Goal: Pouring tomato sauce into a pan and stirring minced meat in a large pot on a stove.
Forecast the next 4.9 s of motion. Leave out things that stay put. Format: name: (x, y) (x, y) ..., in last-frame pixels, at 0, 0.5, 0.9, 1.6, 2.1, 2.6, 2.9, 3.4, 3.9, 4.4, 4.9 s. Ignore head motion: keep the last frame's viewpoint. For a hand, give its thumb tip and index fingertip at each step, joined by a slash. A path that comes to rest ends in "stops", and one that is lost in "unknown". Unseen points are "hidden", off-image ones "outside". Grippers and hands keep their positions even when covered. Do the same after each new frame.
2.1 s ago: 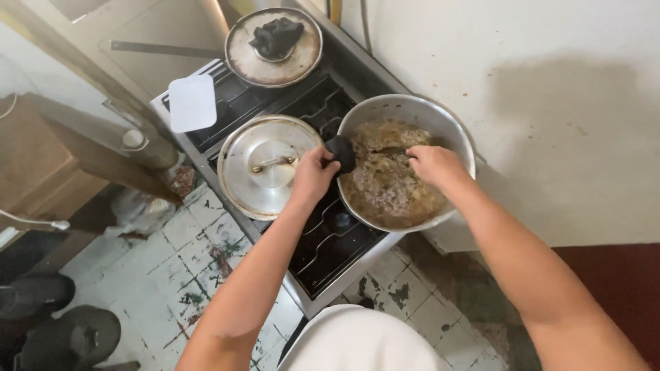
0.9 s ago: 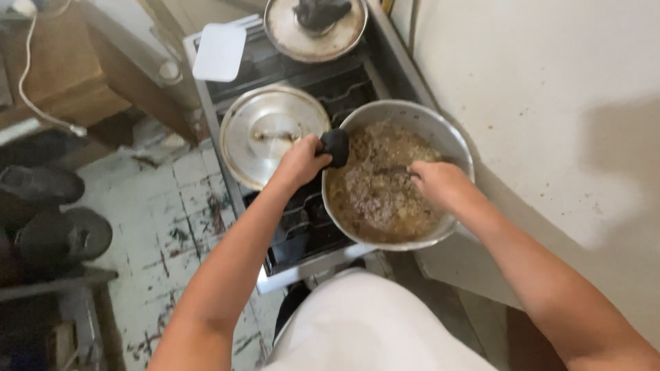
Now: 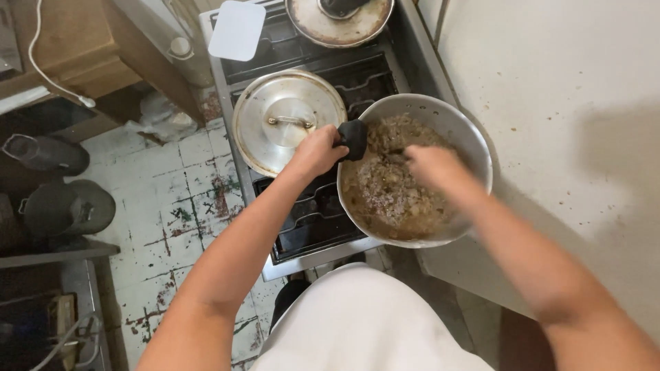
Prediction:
black slotted spatula: (395, 154) (384, 142) (371, 165) (378, 181) (399, 175) (407, 156) (411, 128) (422, 164) (407, 169) (384, 170) (416, 187)
right hand: (411, 174)/(411, 169) (395, 143)/(392, 138) (389, 178)/(386, 172) (405, 203)/(393, 189) (424, 192)/(414, 182) (430, 160)/(425, 154) (427, 136)/(425, 134) (448, 180)/(445, 176) (438, 194)/(426, 178) (413, 176)/(409, 173) (445, 205)/(436, 197)

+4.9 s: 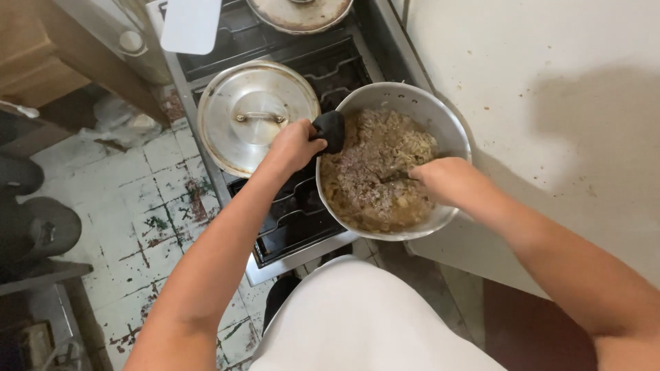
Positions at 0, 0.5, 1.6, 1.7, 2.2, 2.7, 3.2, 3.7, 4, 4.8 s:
black slotted spatula: (397, 176) (408, 189) (407, 173) (420, 163) (417, 147) (429, 132) (405, 140) (409, 161) (415, 152) (430, 144)
right hand: (427, 192)/(417, 185) (447, 206)/(439, 202) (437, 189)/(429, 179) (449, 173)/(444, 166) (438, 160)/(438, 158) (447, 144)/(444, 141) (418, 140)/(417, 138) (440, 175)/(430, 163) (431, 170)/(426, 167) (457, 160)/(455, 160)

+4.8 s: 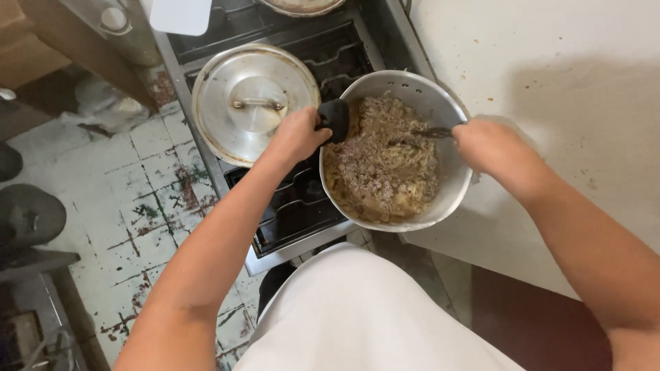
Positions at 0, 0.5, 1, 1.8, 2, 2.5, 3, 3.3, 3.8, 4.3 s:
black slotted spatula: (433, 133) (430, 151) (422, 154) (395, 120) (374, 130) (393, 151) (409, 153) (417, 149) (423, 153) (385, 139)
right hand: (460, 150)/(458, 149) (440, 152)/(446, 156) (444, 159)/(445, 168) (424, 132)/(412, 121) (405, 139)/(395, 140) (420, 161)/(417, 165) (436, 161)/(428, 161) (437, 150)/(433, 151) (446, 162)/(439, 158) (407, 137)/(403, 140)

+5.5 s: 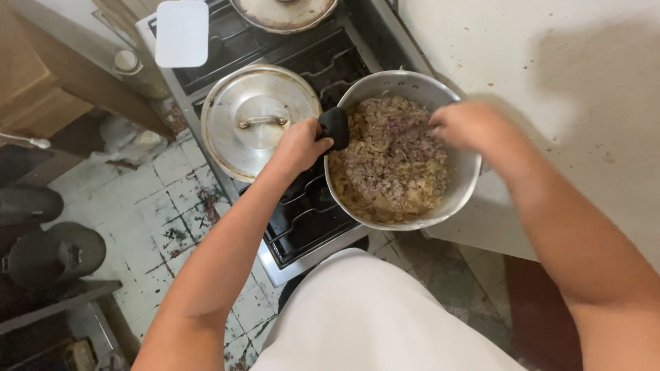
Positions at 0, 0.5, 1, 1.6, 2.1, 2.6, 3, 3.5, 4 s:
black slotted spatula: (423, 128) (405, 144) (400, 151) (441, 156) (420, 167) (391, 153) (378, 173) (385, 154) (415, 159)
right hand: (435, 136)/(433, 132) (429, 162)/(422, 157) (422, 165)/(415, 157) (459, 164)/(468, 167) (431, 163)/(434, 166) (414, 168)/(411, 162) (421, 187)/(398, 180) (408, 162)/(408, 160) (445, 163)/(437, 162)

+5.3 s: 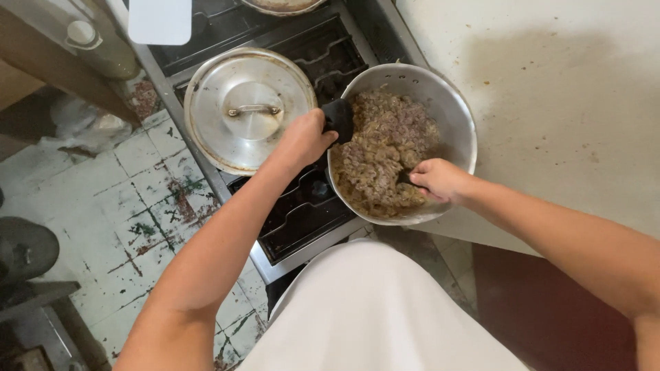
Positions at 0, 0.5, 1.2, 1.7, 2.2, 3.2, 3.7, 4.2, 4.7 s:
black slotted spatula: (406, 177) (403, 168) (438, 160) (405, 184) (400, 182) (425, 143) (386, 172) (461, 151) (403, 164)
black cloth pot holder: (338, 121) (339, 126) (341, 153) (345, 152) (343, 150) stops
large aluminium pot of minced meat: (402, 144) (407, 145) (414, 157) stops
left hand: (333, 131)/(320, 133) (333, 139)/(320, 141) (344, 167)/(330, 167) (344, 168)/(333, 172) (340, 166)/(332, 172) (341, 166)/(332, 169) (340, 168)/(332, 175) (343, 167)/(324, 174) (338, 169)/(332, 177)
right hand: (413, 177)/(411, 177) (413, 165)/(412, 168) (458, 165)/(457, 168) (413, 187)/(414, 192) (407, 183)/(413, 189) (441, 169)/(437, 149) (413, 180)/(408, 179) (485, 175)/(469, 168) (436, 180)/(420, 175)

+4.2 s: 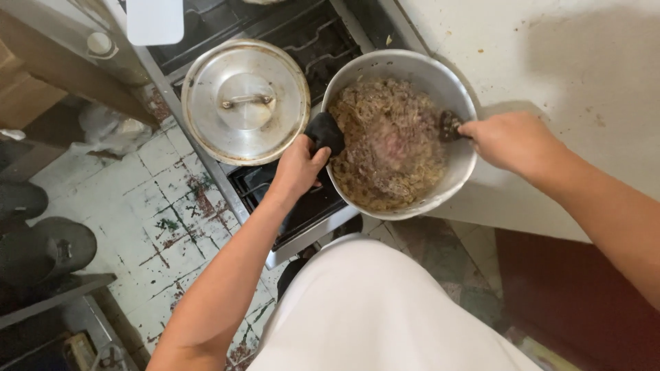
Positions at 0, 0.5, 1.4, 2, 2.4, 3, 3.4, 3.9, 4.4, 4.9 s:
black slotted spatula: (452, 127) (393, 145) (396, 175) (376, 137) (392, 127) (379, 156) (411, 182) (373, 157) (420, 133) (422, 139)
black cloth pot holder: (326, 134) (326, 135) (326, 136) (326, 134) (327, 133) (327, 136) (326, 136) (326, 136) (324, 135) (319, 111)
left hand: (328, 149)/(309, 157) (324, 152)/(320, 160) (325, 151)/(319, 157) (325, 150)/(317, 157) (326, 150)/(320, 157) (328, 151)/(322, 158) (327, 152)/(322, 158) (326, 152)/(320, 158) (330, 148)/(305, 157) (317, 126)/(309, 127)
right hand: (477, 150)/(461, 144) (428, 158)/(412, 154) (420, 188)/(415, 180) (384, 148)/(384, 137) (397, 139)/(396, 132) (402, 163)/(408, 166) (438, 187)/(426, 178) (394, 169)/(390, 165) (444, 142)/(443, 149) (447, 155)/(443, 146)

